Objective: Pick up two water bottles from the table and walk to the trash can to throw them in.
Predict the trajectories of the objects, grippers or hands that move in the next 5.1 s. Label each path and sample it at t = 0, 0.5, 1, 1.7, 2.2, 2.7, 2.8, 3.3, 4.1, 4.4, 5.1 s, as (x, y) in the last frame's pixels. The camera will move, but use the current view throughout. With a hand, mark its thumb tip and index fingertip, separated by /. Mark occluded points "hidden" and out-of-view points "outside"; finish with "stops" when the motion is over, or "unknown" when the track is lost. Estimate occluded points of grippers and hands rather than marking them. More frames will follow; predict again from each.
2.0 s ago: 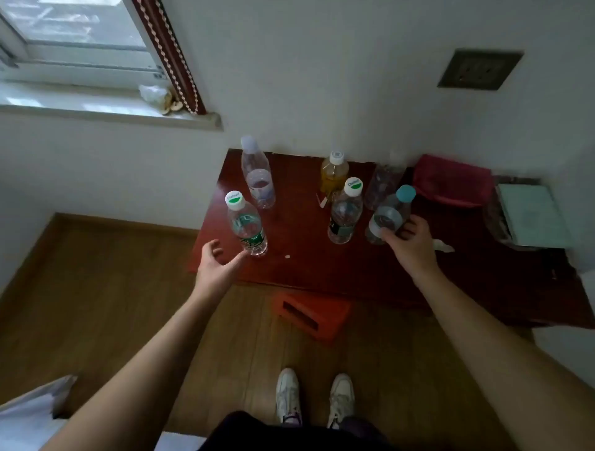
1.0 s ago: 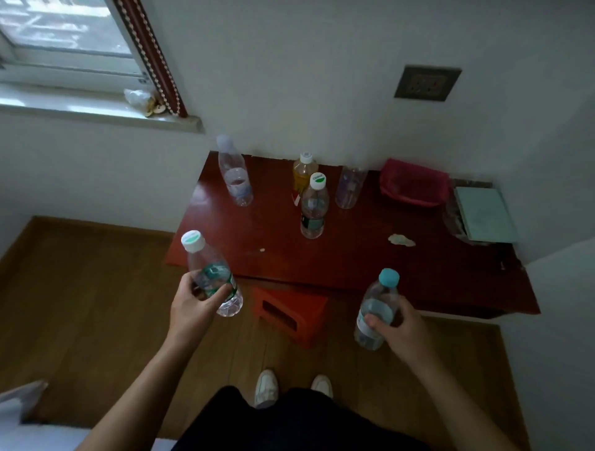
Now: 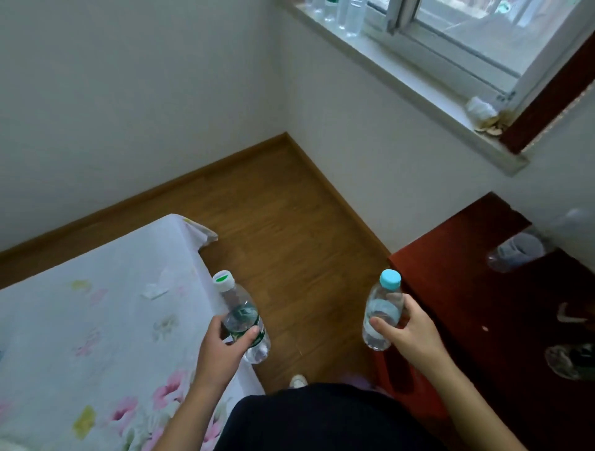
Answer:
clear bottle with green label and white cap: (242, 318) (217, 209) (146, 204) (127, 77) (82, 124) (8, 164) outside outside outside outside outside
clear bottle with turquoise cap: (383, 312) (342, 194) (236, 123) (216, 69) (111, 71) (24, 104) (3, 97) outside outside outside outside
left hand: (258, 328)/(242, 314) (229, 214)/(214, 209) (162, 203)/(147, 210) (140, 79)/(127, 84) (97, 118)/(89, 134) (19, 156)/(14, 173) outside outside outside outside outside
right hand: (368, 321)/(380, 305) (333, 200)/(341, 191) (233, 130)/(234, 120) (212, 72)/(216, 68) (108, 71)/(107, 75) (24, 105)/(22, 110) outside/(6, 107) outside outside outside outside

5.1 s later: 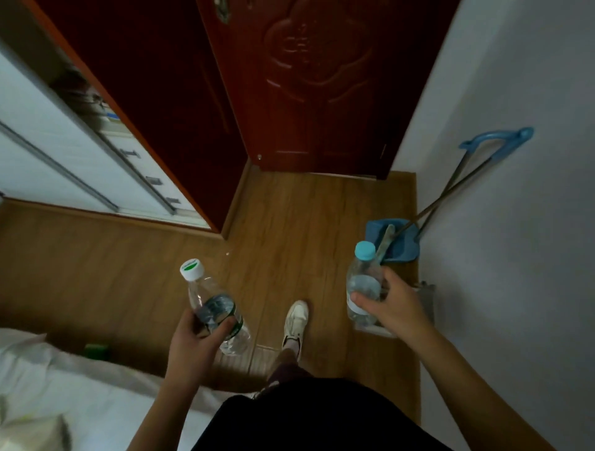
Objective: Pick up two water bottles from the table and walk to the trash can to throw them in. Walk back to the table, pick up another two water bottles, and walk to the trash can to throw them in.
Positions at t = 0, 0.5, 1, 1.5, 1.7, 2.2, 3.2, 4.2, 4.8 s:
clear bottle with green label and white cap: (216, 310) (314, 182) (408, 177) (426, 196) (425, 209) (405, 269) (386, 295) (399, 291) hidden
clear bottle with turquoise cap: (364, 285) (407, 259) (449, 280) (422, 286) (411, 287) (407, 311) (383, 311) hidden hidden
left hand: (234, 321)/(216, 303) (318, 199)/(314, 185) (402, 194)/(411, 175) (418, 201)/(431, 196) (418, 215)/(428, 211) (396, 275)/(409, 269) (379, 299)/(393, 296) (385, 271)/(374, 267) (390, 339)/(378, 330)
right hand: (350, 294)/(363, 273) (391, 259)/(412, 255) (431, 271)/(454, 279) (411, 272)/(436, 297) (404, 274)/(418, 297) (403, 304)/(414, 319) (377, 310)/(391, 321) (298, 340)/(301, 337) (251, 429)/(255, 426)

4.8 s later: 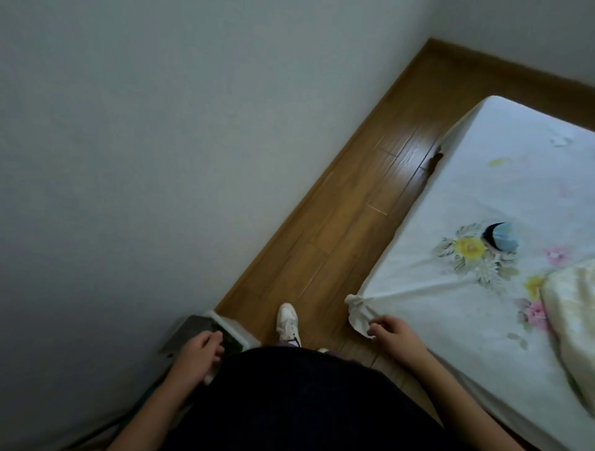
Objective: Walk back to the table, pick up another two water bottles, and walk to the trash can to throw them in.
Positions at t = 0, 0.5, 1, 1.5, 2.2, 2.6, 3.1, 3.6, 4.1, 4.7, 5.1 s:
left hand: (218, 336)/(223, 349) (262, 215)/(265, 222) (334, 117)/(334, 125) (352, 80)/(353, 86) outside/(443, 6) outside outside outside outside outside outside
right hand: (369, 326)/(366, 326) (398, 247)/(394, 248) (433, 199)/(429, 201) (464, 74)/(460, 78) (514, 61)/(509, 62) (551, 19)/(547, 19) outside outside outside outside outside

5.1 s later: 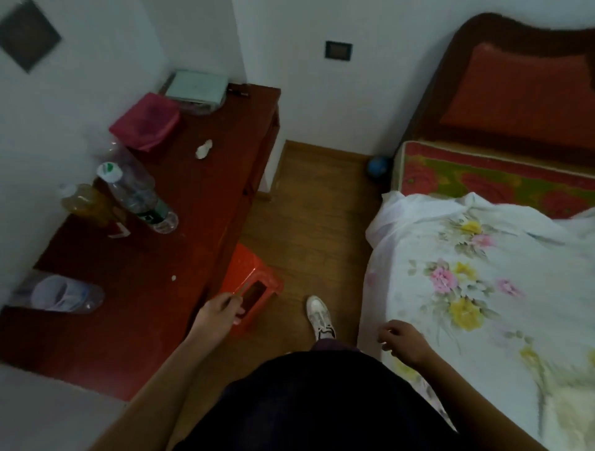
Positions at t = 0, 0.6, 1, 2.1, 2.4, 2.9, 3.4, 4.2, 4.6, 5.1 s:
clear bottle with pale blue label and lavender-white cap: (54, 294) (54, 294) (54, 294) (88, 446) outside outside outside outside hidden hidden
clear bottle with green label and white cap: (140, 200) (140, 200) (144, 200) (148, 286) (168, 410) outside outside outside outside hidden
left hand: (239, 298)/(246, 304) (130, 338)/(143, 340) (62, 308)/(33, 329) (114, 407)/(94, 440) outside outside outside outside unknown
right hand: (383, 339)/(386, 348) (209, 220)/(211, 219) (137, 213)/(141, 187) (143, 294)/(126, 284) (179, 426)/(146, 422) outside outside outside unknown

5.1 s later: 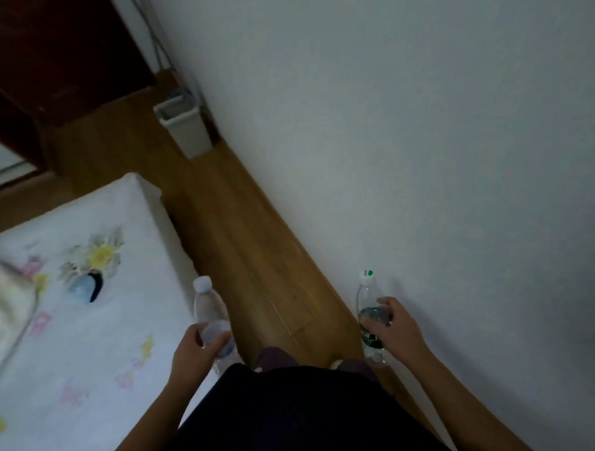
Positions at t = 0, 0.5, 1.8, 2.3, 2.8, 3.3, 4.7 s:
clear bottle with pale blue label and lavender-white cap: (214, 323) (135, 305) (61, 130) (64, 74) (76, 27) (111, 22) (176, 104)
clear bottle with green label and white cap: (373, 318) (270, 219) (153, 82) (158, 61) (127, 19) (136, 20) (179, 101)
left hand: (231, 330)/(217, 332) (141, 286)/(138, 303) (60, 104)/(59, 121) (62, 55)/(58, 61) (72, 8)/(70, 13) (101, 2)/(104, 2) (169, 93)/(173, 90)
right hand: (359, 319)/(373, 303) (254, 219)/(265, 207) (133, 72)/(145, 71) (142, 53)/(150, 49) (111, 6)/(122, 9) (121, 4)/(136, 11) (170, 91)/(184, 97)

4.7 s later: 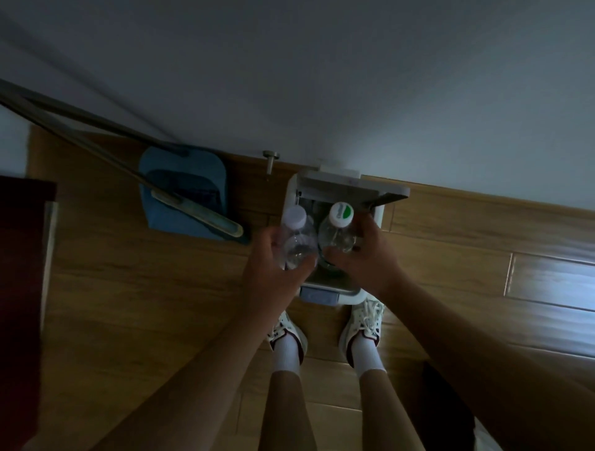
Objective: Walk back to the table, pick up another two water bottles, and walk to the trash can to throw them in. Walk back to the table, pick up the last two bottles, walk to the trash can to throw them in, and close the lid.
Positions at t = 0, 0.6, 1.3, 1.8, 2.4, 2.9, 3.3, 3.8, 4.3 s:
clear bottle with green label and white cap: (336, 237) (322, 224) (322, 224) (322, 224) hidden hidden hidden hidden hidden
left hand: (317, 257)/(289, 231) (277, 291)/(278, 289) outside unknown
right hand: (321, 251)/(340, 218) (356, 283)/(355, 279) outside outside unknown

